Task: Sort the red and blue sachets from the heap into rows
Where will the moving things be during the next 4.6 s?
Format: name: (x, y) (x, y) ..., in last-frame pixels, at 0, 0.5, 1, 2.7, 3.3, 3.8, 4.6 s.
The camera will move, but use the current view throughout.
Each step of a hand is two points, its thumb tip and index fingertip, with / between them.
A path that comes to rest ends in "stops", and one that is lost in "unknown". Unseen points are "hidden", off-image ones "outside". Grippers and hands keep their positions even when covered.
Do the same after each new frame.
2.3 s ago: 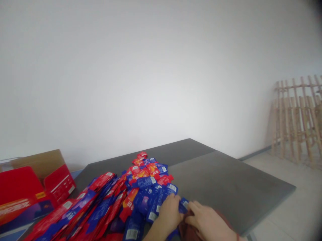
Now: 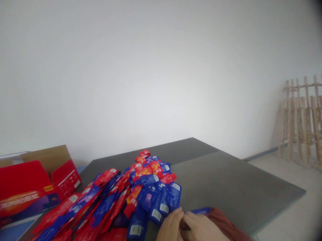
brown cloth: (214, 225) (202, 214) (190, 207) (231, 188) (232, 186) (236, 179) (238, 179)
blue sachet: hidden (187, 227) (183, 222) (186, 210) (202, 184) (190, 191) (186, 193)
left hand: (177, 228)/(183, 214) (190, 229)/(192, 225) (185, 232)/(184, 214) (187, 226)/(183, 210) (194, 190)/(196, 192) (181, 196)/(185, 195) (169, 209)/(173, 194)
right hand: (183, 235)/(183, 234) (200, 210)/(193, 212) (188, 196)/(177, 193) (221, 180)/(218, 173) (220, 179)/(214, 177) (214, 171)/(214, 164) (185, 192)/(182, 192)

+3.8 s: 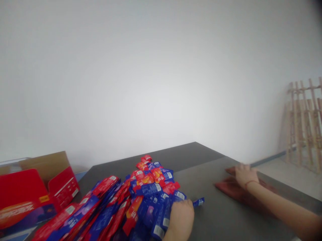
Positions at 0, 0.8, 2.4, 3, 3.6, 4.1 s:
blue sachet: (196, 204) (192, 206) (201, 190) (207, 190) stops
blue sachet: (178, 199) (178, 199) (178, 199) (174, 212) (185, 215) (194, 228)
left hand: (186, 209)/(190, 207) (173, 223)/(177, 206) unknown
right hand: (221, 180)/(221, 172) (191, 205)/(187, 204) (201, 193)/(201, 188) (177, 220)/(171, 203) (189, 217)/(184, 216) outside/(193, 222)

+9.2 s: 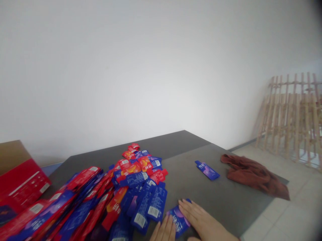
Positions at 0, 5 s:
blue sachet: (179, 218) (203, 173)
blue sachet: (157, 204) (173, 220)
right hand: outside/(179, 208) (189, 237)/(175, 219)

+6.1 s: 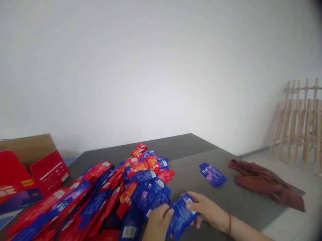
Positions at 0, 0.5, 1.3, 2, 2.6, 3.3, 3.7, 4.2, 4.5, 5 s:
blue sachet: (182, 215) (180, 204) (194, 181) (207, 172) (206, 172) (210, 172) stops
blue sachet: (157, 203) (157, 203) (157, 203) (157, 203) (157, 203) (167, 205) (167, 210) (170, 212) (174, 211) (174, 215)
left hand: (174, 208)/(171, 220) (184, 225)/(179, 231) unknown
right hand: (185, 209)/(181, 205) (183, 219)/(182, 222) (202, 184)/(202, 189) (215, 181)/(208, 174) (209, 184)/(204, 176) (172, 200)/(166, 190) (167, 219)/(161, 208) (176, 229)/(179, 224) (183, 220)/(187, 221) (174, 217)/(176, 222)

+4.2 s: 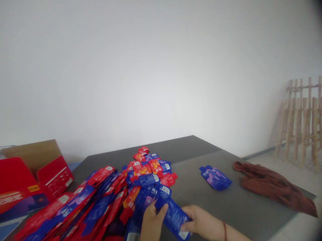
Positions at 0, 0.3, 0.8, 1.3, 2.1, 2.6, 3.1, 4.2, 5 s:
blue sachet: (174, 217) (178, 216) (177, 220) (178, 217) (178, 214) (178, 217) (203, 171) (207, 174) (210, 180)
blue sachet: (163, 192) (163, 192) (163, 192) (163, 192) (163, 192) (163, 192) (163, 192) (163, 192) (168, 207)
left hand: (167, 204)/(168, 203) (167, 208)/(167, 214) (170, 220)/(174, 224) (167, 217)/(170, 216) (170, 221)/(169, 219) (167, 221)/(170, 218) (160, 214)/(162, 200) (163, 221)/(162, 201) (171, 231)/(169, 205)
right hand: (180, 235)/(183, 230) (188, 226)/(192, 227) (178, 222)/(181, 228) (187, 227)/(185, 218) (187, 225)/(181, 221) (184, 217)/(178, 221) (208, 180)/(199, 171) (210, 186)/(204, 179) (176, 210)/(167, 205)

